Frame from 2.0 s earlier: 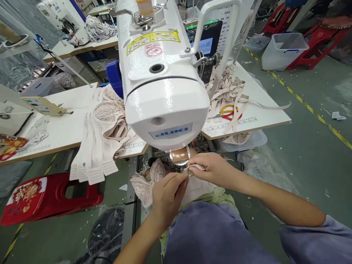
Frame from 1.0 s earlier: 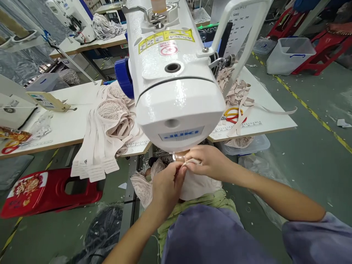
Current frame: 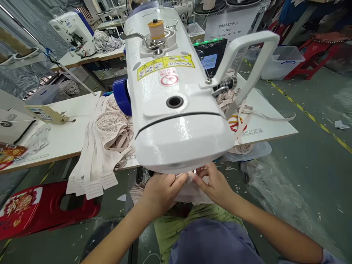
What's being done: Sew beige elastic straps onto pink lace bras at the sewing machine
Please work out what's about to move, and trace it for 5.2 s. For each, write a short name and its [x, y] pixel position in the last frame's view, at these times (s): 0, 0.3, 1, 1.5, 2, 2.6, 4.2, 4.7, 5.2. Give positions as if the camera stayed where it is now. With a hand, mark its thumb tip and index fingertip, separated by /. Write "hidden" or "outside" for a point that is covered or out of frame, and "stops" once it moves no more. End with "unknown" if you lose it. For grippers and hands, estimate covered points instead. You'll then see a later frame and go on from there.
pink lace bra: [186, 191] [192, 191] [195, 196] [195, 189] [193, 186] [190, 219] [189, 196] [186, 198] [182, 201]
red and yellow scissors: [235, 123] [235, 123] [235, 123] [235, 123] [235, 123] hidden hidden [229, 131] hidden
left hand: [171, 179]/[184, 174] [179, 182]/[186, 174] [182, 180]/[186, 171] [178, 181]/[182, 170] [178, 182]/[179, 174] [178, 199]/[181, 209] [176, 189]/[177, 198] [185, 192]/[185, 203] [178, 186]/[184, 192]
right hand: [193, 173]/[189, 165] [195, 170]/[187, 162] [189, 161]/[179, 156] [192, 163]/[181, 155] [193, 165]/[184, 154] [196, 221]/[198, 223] unknown

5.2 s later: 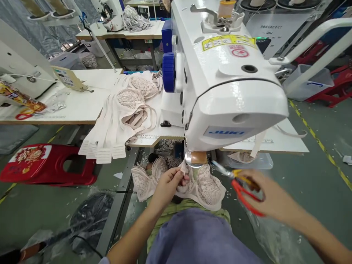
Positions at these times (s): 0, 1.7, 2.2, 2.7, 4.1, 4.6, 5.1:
pink lace bra: [184, 183] [183, 182] [188, 185] [188, 184] [198, 178] [198, 170] [201, 168]
red and yellow scissors: hidden [213, 191] [229, 156] [241, 127] stops
left hand: [185, 169]/[187, 177] [179, 168]/[182, 174] [173, 167]/[179, 167] [210, 183]/[206, 194] [190, 167]/[192, 160] [185, 163]/[185, 159] [191, 161]/[188, 157]

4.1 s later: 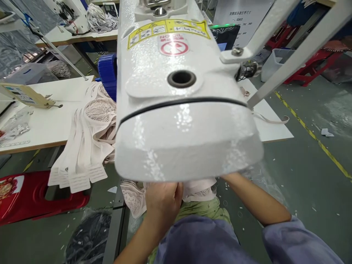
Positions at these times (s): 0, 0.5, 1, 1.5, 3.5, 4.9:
pink lace bra: [187, 191] [185, 183] [188, 180] [189, 180] [191, 195] [184, 204]
beige elastic strap: [271, 122] [271, 122] [271, 122] [271, 122] [271, 122] [234, 165]
left hand: [177, 180]/[179, 170] [169, 179]/[169, 172] [174, 175]/[173, 170] [173, 177]/[173, 171] [224, 218]/[214, 223] [198, 212]/[203, 214]
right hand: [178, 148]/[183, 150] [179, 149]/[179, 150] [183, 147]/[185, 149] [187, 147]/[190, 152] [237, 136]/[236, 129] [236, 148]/[235, 146]

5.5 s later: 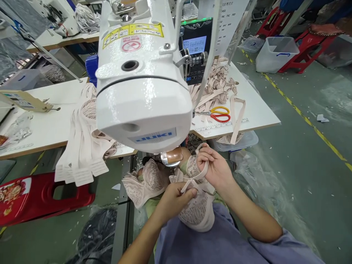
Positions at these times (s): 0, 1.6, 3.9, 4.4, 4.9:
pink lace bra: [179, 189] [174, 188] [178, 182] [179, 172] [179, 173]
beige elastic strap: [202, 172] [188, 170] hidden hidden hidden
left hand: [196, 190]/[188, 201] [187, 188]/[179, 197] [171, 164]/[177, 158] [167, 165]/[172, 162] [169, 169]/[174, 164]
right hand: [202, 148]/[207, 145] [184, 180]/[181, 186] unknown

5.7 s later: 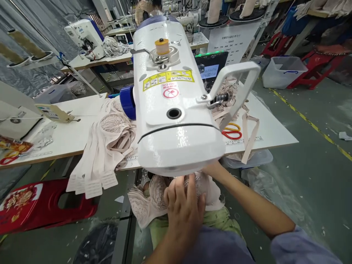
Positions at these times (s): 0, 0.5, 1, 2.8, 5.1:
pink lace bra: [179, 194] [180, 196] [188, 192] [188, 203] [168, 197]
left hand: [199, 190]/[193, 174] [192, 189]/[191, 173] [188, 190]/[186, 175] [191, 207]/[189, 212] [184, 198]/[187, 203]

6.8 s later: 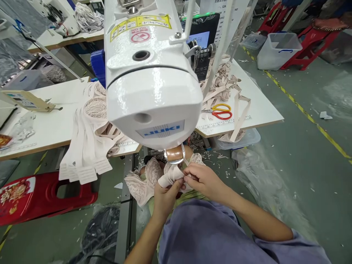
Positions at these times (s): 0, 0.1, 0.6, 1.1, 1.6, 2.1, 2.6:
beige elastic strap: [187, 170] [187, 170] [190, 169] [192, 168] [192, 172] [192, 171] [183, 150]
left hand: [183, 178]/[183, 181] [184, 178]/[185, 180] [180, 175]/[182, 178] [185, 180]/[186, 179] [186, 176]/[185, 180] [181, 172]/[180, 174] [174, 191]/[158, 160]
right hand: [185, 177]/[185, 182] [185, 176]/[187, 182] [192, 172]/[190, 173] [190, 178]/[191, 178] [186, 176]/[187, 180] [188, 174]/[189, 180] [183, 153]/[185, 158]

